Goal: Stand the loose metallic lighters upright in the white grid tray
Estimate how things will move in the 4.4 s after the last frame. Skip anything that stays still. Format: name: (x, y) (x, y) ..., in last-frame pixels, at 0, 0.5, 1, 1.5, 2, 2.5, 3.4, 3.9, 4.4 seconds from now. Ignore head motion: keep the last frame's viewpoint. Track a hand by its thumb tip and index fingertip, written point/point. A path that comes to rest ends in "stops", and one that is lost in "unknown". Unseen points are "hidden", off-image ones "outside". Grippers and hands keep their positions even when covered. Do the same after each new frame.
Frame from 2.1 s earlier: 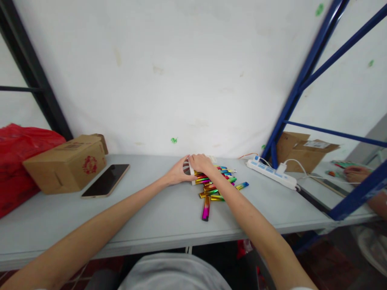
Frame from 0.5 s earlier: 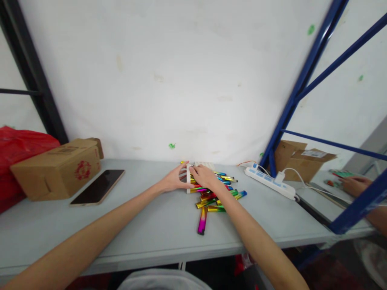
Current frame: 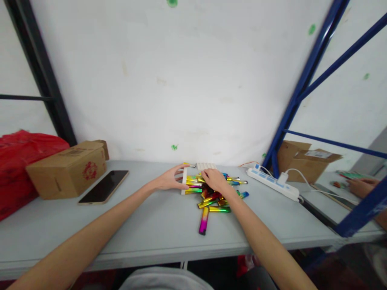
white grid tray: (184, 180) (187, 180) (185, 181) (183, 179) (185, 180) (168, 168) hidden hidden hidden
left hand: (188, 188)/(192, 167) (191, 188)/(193, 168) (189, 188)/(192, 170) (187, 186)/(190, 169) (188, 186)/(189, 171) (173, 171)/(170, 158) (190, 165)/(186, 166) (192, 169)/(193, 169) (194, 168)/(194, 167)
right hand: (201, 171)/(202, 177) (196, 175)/(196, 176) (198, 178)/(196, 179) (190, 182)/(189, 182) (187, 185)/(186, 182) (187, 169)/(187, 166) (213, 165)/(209, 165) (211, 169)/(209, 170) (213, 167)/(212, 167)

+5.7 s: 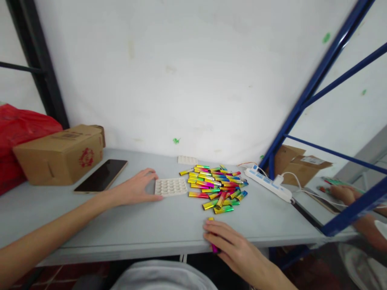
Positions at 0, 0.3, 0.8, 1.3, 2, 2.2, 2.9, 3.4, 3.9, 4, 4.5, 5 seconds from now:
white grid tray: (171, 187) (179, 183) (186, 182) stops
magenta and gold lighter: (213, 237) (212, 186) (193, 163) (191, 167) (178, 171) (175, 172) stops
red and gold lighter: (198, 195) (198, 195) (198, 195) (198, 195) (198, 195) (198, 195) (196, 193) (204, 160) (189, 164) (190, 167) (195, 167) (182, 173)
left hand: (162, 198)/(158, 182) (171, 194)/(166, 180) (178, 189)/(174, 177) (176, 195)/(173, 180) stops
right hand: (216, 248)/(201, 237) (211, 183)/(205, 186) (192, 154)/(194, 167) (190, 156)/(186, 170) (174, 168)/(177, 172) (171, 171)/(175, 173) (197, 197)/(198, 195) (201, 159)/(199, 161) (186, 157)/(187, 166) (185, 159)/(190, 171) (188, 162)/(193, 173) (176, 165)/(182, 175)

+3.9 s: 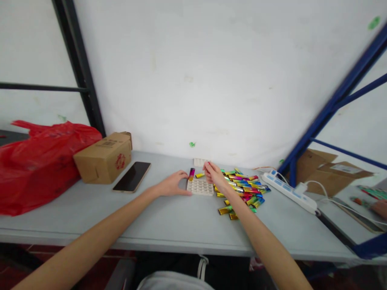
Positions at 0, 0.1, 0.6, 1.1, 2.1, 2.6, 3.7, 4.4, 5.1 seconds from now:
red and gold lighter: (206, 169) (207, 172) (212, 172) (200, 177) (190, 177) (190, 177) (190, 177) (190, 177) hidden
silver and gold lighter: (201, 175) (201, 175) (201, 175) hidden hidden (210, 160) (211, 169) (198, 180) (191, 179)
right hand: (204, 163)/(204, 171) (203, 164)/(207, 175) (205, 167)/(210, 177) (194, 170)/(199, 178) unknown

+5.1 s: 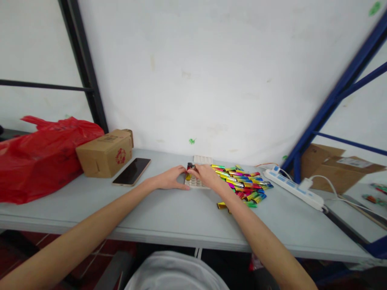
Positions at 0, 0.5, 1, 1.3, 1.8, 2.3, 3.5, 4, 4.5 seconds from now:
green and gold lighter: (249, 204) (249, 204) (249, 204) (249, 204) (249, 204) (249, 204) (236, 158) (214, 160) (194, 174)
right hand: (187, 172)/(192, 174) (188, 174)/(192, 174) (188, 174)/(191, 174) (188, 174)/(192, 173) (188, 175)/(191, 174) (234, 192)/(234, 193) (232, 156)/(232, 166) (213, 152)/(213, 166) (189, 168)/(197, 175)

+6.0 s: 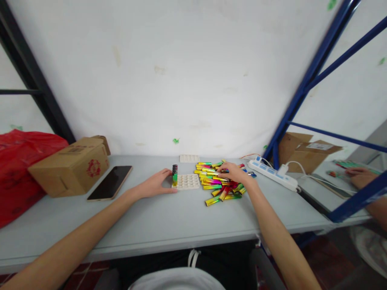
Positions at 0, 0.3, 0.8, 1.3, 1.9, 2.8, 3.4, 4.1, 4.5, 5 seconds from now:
silver and gold lighter: (219, 171) (219, 167) (208, 163) (206, 171) (188, 182) (172, 182) stops
magenta and gold lighter: hidden hidden hidden hidden hidden hidden (210, 173) (211, 166) (201, 165) (201, 170)
right hand: (218, 175)/(217, 174) (216, 168)/(217, 166) (205, 162)/(207, 168) (200, 168)/(208, 177) (180, 178)/(189, 183) (183, 175)/(185, 176) (206, 175)/(205, 176) (203, 165)/(202, 166) (195, 163)/(199, 173) (192, 166)/(201, 176)

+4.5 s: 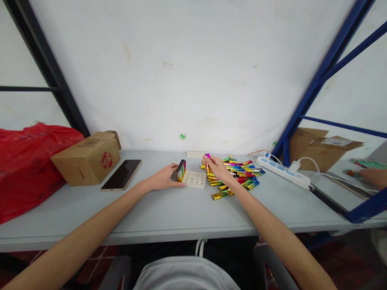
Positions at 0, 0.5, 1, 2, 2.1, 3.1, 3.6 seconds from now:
magenta and gold lighter: (208, 160) (208, 164) (206, 161) (191, 167) stops
right hand: (202, 156)/(206, 167) (200, 160)/(208, 170) (201, 159)/(203, 166) (188, 170)/(192, 170) (187, 171)/(190, 171) (216, 168)/(215, 167) (217, 166)/(216, 167)

